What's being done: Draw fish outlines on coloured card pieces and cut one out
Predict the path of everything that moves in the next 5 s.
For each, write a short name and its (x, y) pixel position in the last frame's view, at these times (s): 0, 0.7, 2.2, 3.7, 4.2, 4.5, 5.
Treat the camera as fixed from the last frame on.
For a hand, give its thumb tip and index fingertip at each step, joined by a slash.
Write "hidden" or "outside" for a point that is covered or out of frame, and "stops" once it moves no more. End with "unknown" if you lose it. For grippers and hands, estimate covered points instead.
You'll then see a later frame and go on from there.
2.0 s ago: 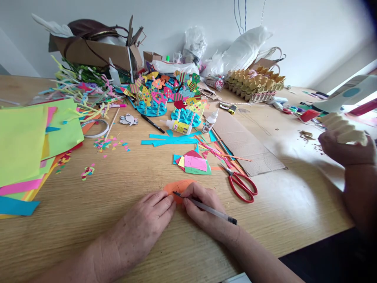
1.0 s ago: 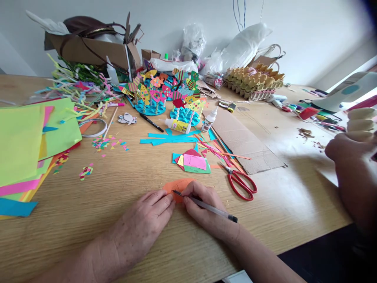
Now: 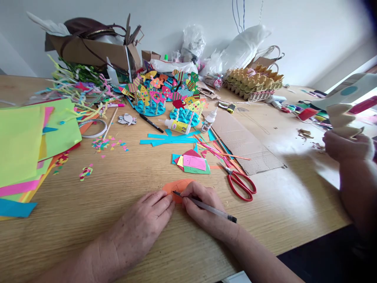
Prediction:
orange card piece: (177, 188) (177, 188) (181, 191) (191, 200) (182, 197) (178, 190) (170, 181)
clear pen with black ends: (205, 206) (214, 204) (215, 159) (221, 173) stops
red-handled scissors: (239, 181) (239, 181) (239, 181) (239, 181) (239, 181) (247, 179) (267, 176)
left hand: (162, 211)/(175, 206) (161, 211)/(175, 206) (168, 199)/(169, 189) (170, 196)/(166, 171) (181, 199)/(180, 185) (175, 192)/(174, 180) (166, 182)/(164, 169)
right hand: (188, 199)/(185, 203) (193, 195)/(192, 199) (219, 169)/(213, 160) (200, 190)/(200, 173) (232, 184)/(232, 181) unknown

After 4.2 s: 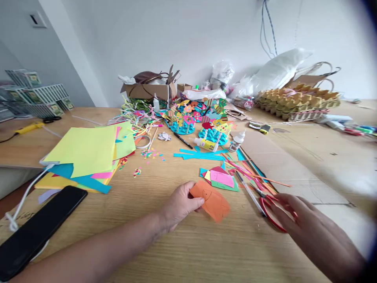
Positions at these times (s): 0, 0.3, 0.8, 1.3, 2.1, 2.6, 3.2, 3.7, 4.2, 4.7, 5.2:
orange card piece: (210, 200) (207, 196) (199, 186) (203, 188) (186, 178) (172, 167) (173, 163) (176, 168) (180, 172) (183, 174) (181, 170)
red-handled scissors: (271, 209) (281, 207) (304, 201) (238, 187) (214, 185) (215, 207) (212, 202) (217, 200) (215, 201) (228, 194) (232, 191)
left hand: (209, 203)/(208, 194) (204, 199)/(203, 189) (197, 187)/(195, 178) (199, 189)/(196, 178) (202, 192)/(198, 194) (190, 176)/(187, 177) (192, 169)/(191, 170) (192, 176)/(189, 177) (192, 179)/(194, 175) (194, 184)/(198, 179) (195, 182)/(194, 183)

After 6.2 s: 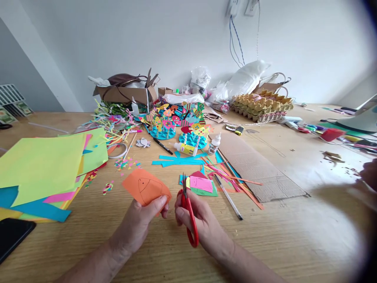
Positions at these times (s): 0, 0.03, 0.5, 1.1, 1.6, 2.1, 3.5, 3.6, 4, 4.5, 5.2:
red-handled scissors: (189, 212) (187, 216) (183, 225) (190, 221) (189, 220) (188, 219) (188, 220) (188, 220) (186, 221) stops
left hand: (167, 196)/(167, 203) (166, 195)/(166, 200) (166, 189)/(165, 192) (175, 184)/(170, 185) (174, 187)/(172, 187) (172, 189)/(171, 188) (173, 189)/(170, 189) (173, 189)/(170, 189) (171, 190)/(168, 190) (168, 190)/(166, 190) (166, 194)/(166, 193)
right hand: (172, 208)/(180, 212) (171, 209)/(179, 216) (165, 214)/(177, 226) (175, 207)/(181, 221) (173, 206)/(183, 222) (174, 205)/(182, 223) (171, 208)/(181, 227) (171, 208)/(181, 228) (170, 210)/(180, 231) (170, 213)/(181, 233) (165, 217)/(183, 233)

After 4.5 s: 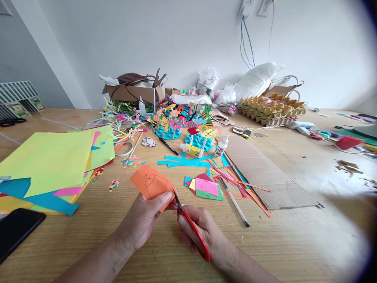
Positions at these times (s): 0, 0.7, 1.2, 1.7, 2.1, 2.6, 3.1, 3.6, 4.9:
left hand: (176, 192)/(173, 191) (173, 195)/(172, 194) (171, 197)/(171, 196) (170, 196)/(171, 197) (170, 199)/(170, 200) (169, 199)/(169, 201) (169, 199)/(169, 201) (167, 195)/(165, 198) (169, 196)/(168, 200)
right hand: (175, 215)/(186, 236) (171, 218)/(188, 236) (170, 221)/(188, 237) (170, 220)/(189, 236) (171, 223)/(188, 236) (172, 223)/(187, 237) stops

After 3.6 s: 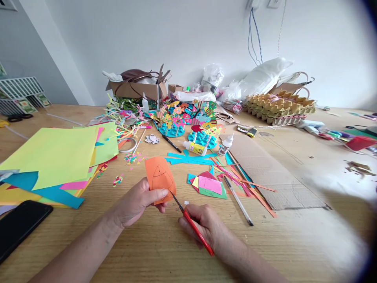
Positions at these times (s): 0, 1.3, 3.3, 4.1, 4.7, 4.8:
orange card piece: (160, 178) (163, 182) (162, 187) (166, 188) stops
left hand: (171, 192)/(169, 194) (173, 193)/(171, 197) (173, 189)/(171, 187) (180, 191)/(175, 195) (183, 194)/(179, 195) (182, 193)/(179, 193)
right hand: (176, 219)/(193, 230) (178, 220)/(192, 233) (181, 209)/(186, 235) (182, 207)/(179, 226) (183, 210)/(181, 230) (184, 209)/(181, 229)

